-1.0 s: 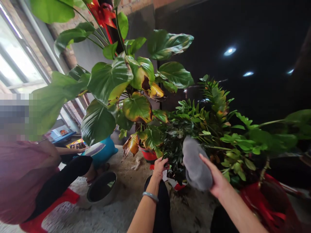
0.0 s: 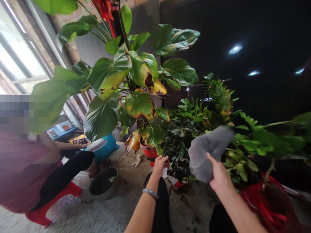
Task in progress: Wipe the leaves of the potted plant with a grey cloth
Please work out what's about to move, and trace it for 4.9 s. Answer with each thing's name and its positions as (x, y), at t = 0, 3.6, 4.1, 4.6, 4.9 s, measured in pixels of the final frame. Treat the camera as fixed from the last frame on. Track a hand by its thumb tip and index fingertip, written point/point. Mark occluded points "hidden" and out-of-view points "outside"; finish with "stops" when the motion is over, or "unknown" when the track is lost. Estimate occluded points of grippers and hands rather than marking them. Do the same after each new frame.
grey cloth: (207, 152) (158, 159) (179, 174) (194, 165) (196, 158)
right hand: (206, 154)/(204, 154) (160, 157)/(159, 159) (181, 169)/(178, 171) (195, 160)/(193, 161) (196, 153)/(195, 155)

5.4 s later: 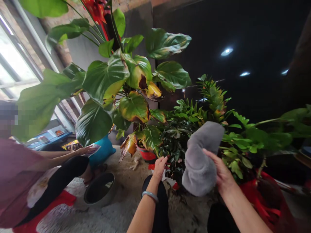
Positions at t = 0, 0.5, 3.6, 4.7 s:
grey cloth: (201, 159) (197, 154) (177, 191) (194, 195)
right hand: (200, 152)/(197, 153) (196, 149)/(194, 150) (178, 180)/(178, 178) (194, 174)/(193, 173)

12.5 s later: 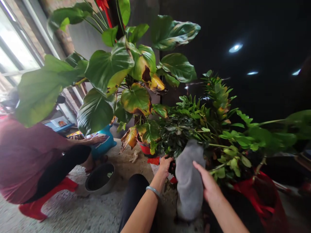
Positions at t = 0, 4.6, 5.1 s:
grey cloth: (190, 178) (164, 188) (166, 190)
left hand: (175, 158)/(172, 156) (162, 145)/(163, 146) (164, 147)/(164, 147)
right hand: (191, 161)/(187, 164) (166, 174)/(164, 174) (168, 174)/(165, 174)

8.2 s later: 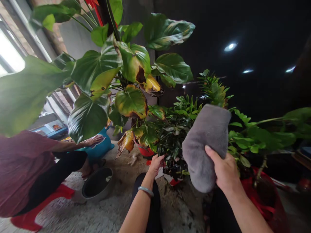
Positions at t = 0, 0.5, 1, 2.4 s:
grey cloth: (206, 146) (179, 189) (168, 183) (147, 144)
left hand: (166, 154)/(163, 157) (158, 159)/(157, 159) (175, 197)/(172, 183) (152, 145)/(147, 140)
right hand: (202, 148)/(201, 150) (182, 196)/(180, 193) (173, 184)/(169, 170) (178, 154)/(180, 155)

